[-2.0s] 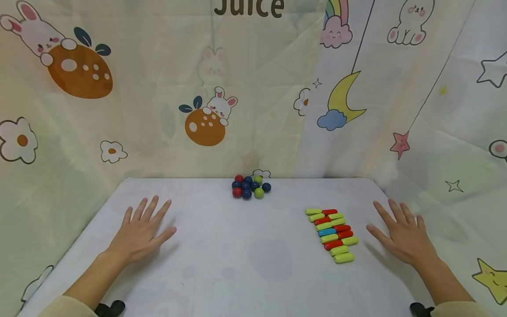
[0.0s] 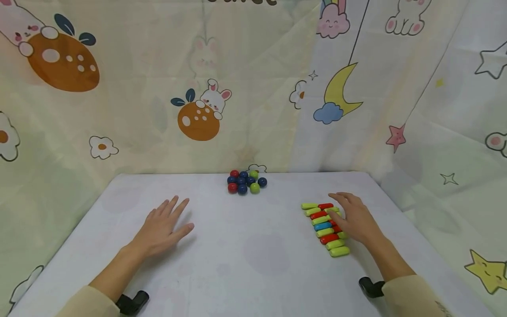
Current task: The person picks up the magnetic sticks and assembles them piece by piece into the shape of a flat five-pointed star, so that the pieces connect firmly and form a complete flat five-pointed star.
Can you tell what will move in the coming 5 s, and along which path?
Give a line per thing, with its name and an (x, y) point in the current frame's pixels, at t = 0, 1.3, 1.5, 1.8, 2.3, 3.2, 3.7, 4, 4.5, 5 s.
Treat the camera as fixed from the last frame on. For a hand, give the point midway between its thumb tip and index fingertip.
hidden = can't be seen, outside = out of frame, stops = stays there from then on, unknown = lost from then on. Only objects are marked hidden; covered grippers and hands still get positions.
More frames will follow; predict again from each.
red magnetic ball: (232, 188) (232, 188) (232, 188) (232, 188) (232, 188) (232, 187) (233, 186) (232, 186) (229, 191) (227, 200)
yellow-green magnetic stick: (310, 206) (310, 206) (308, 205) (307, 205) (305, 206) (305, 199) (301, 202) (298, 204) (293, 215) (288, 219)
left hand: (189, 214) (222, 204) (225, 202) (227, 196) (228, 190) (232, 186) (234, 186) (234, 186) (231, 191) (230, 201)
right hand: (332, 205) (309, 205) (308, 206) (305, 207) (305, 208) (305, 201) (300, 205) (297, 207) (291, 218) (288, 223)

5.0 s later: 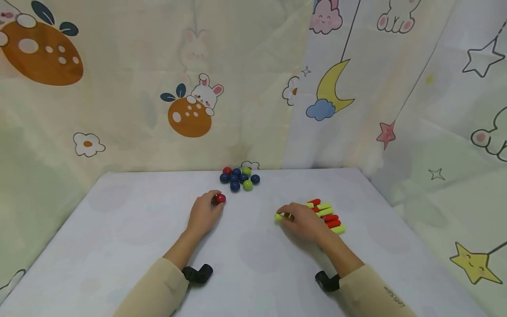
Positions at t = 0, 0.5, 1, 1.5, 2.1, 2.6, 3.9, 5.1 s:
red magnetic ball: (220, 198) (223, 203) (227, 208) (230, 211) (236, 211) (239, 210) hidden (241, 212)
yellow-green magnetic stick: (282, 217) (277, 219) (272, 220) (264, 223) (253, 220) (249, 221) (246, 222) (245, 226)
left hand: (223, 199) (225, 204) (229, 210) (232, 212) (238, 212) (241, 211) unknown
right hand: (281, 220) (276, 222) (271, 223) (262, 224) (252, 221) (248, 219) (246, 220) (251, 225)

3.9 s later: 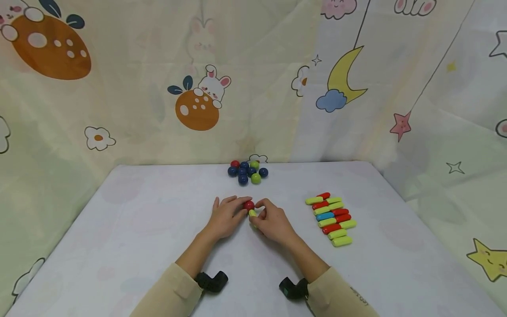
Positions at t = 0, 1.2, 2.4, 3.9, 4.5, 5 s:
yellow-green magnetic stick: (314, 200) (314, 200) (314, 200) (302, 204) (291, 203) (278, 204)
right hand: (254, 214) (259, 220) (308, 197) (303, 205) (290, 205) (275, 206)

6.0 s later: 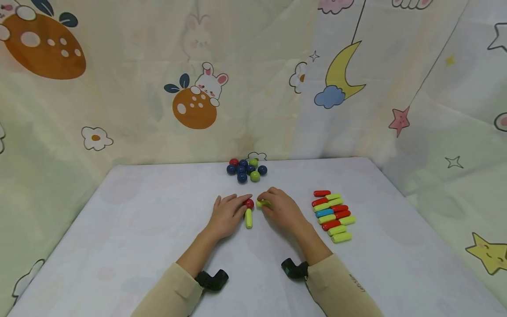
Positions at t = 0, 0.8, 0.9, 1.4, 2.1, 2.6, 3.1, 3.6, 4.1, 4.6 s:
red magnetic ball: (249, 204) (249, 204) (249, 204) (249, 204) (251, 202) (258, 197) (251, 201) stops
yellow-green magnetic stick: (249, 218) (248, 218) (247, 219) (247, 219) (245, 214) (246, 202) (241, 208) stops
right hand: (262, 206) (260, 207) (260, 207) (260, 206) (261, 206) (263, 202) (256, 205) (260, 190) (256, 179) (256, 178)

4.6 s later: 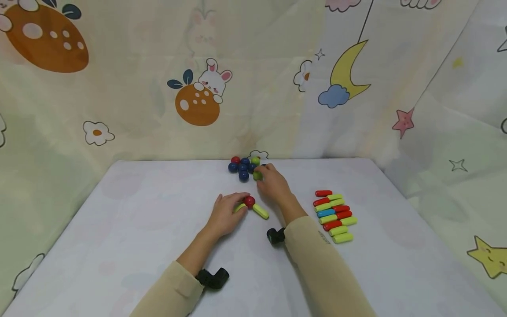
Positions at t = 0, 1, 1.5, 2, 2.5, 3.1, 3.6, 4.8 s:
red magnetic ball: (250, 202) (249, 201) (249, 202) (247, 199) (243, 198) (242, 198) (242, 199) (250, 191)
yellow-green magnetic stick: (240, 208) (240, 207) (240, 208) (238, 205) (236, 204) hidden hidden (237, 197)
yellow-green magnetic stick: (261, 211) (260, 211) (261, 211) (260, 207) (256, 204) (255, 201) stops
green magnetic ball: (257, 175) (262, 184) (268, 191) (275, 201) (274, 206) (269, 203) (271, 202) (268, 208)
left hand: (250, 202) (249, 202) (250, 202) (249, 200) (245, 198) (244, 197) (245, 198) (238, 196)
right hand: (258, 177) (262, 183) (268, 190) (276, 200) (274, 205) (268, 203) (270, 202) (267, 208)

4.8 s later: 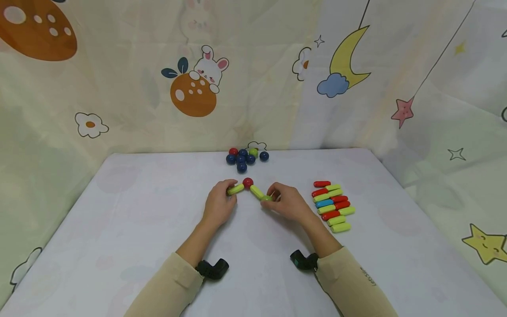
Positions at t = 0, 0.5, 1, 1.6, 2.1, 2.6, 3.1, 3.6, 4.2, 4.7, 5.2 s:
red magnetic ball: (248, 183) (248, 184) (247, 184) (248, 187) (247, 189) (248, 190) (246, 190) (240, 186) stops
yellow-green magnetic stick: (257, 192) (257, 193) (256, 193) (251, 199) (248, 201) (249, 201) (252, 201) (253, 192) stops
green magnetic ball: (267, 200) (266, 200) (267, 200) (255, 212) (249, 216) (249, 216) (259, 214) (265, 199) (265, 198) (264, 196) (264, 193)
red magnetic stick: (322, 184) (322, 184) (322, 184) (322, 184) (322, 184) (322, 184) (317, 183) (303, 188) (292, 185) (277, 202) (274, 199)
right hand: (266, 201) (265, 203) (265, 202) (257, 212) (255, 215) (273, 197) (314, 180) (304, 189) (292, 187) (276, 203) (276, 199)

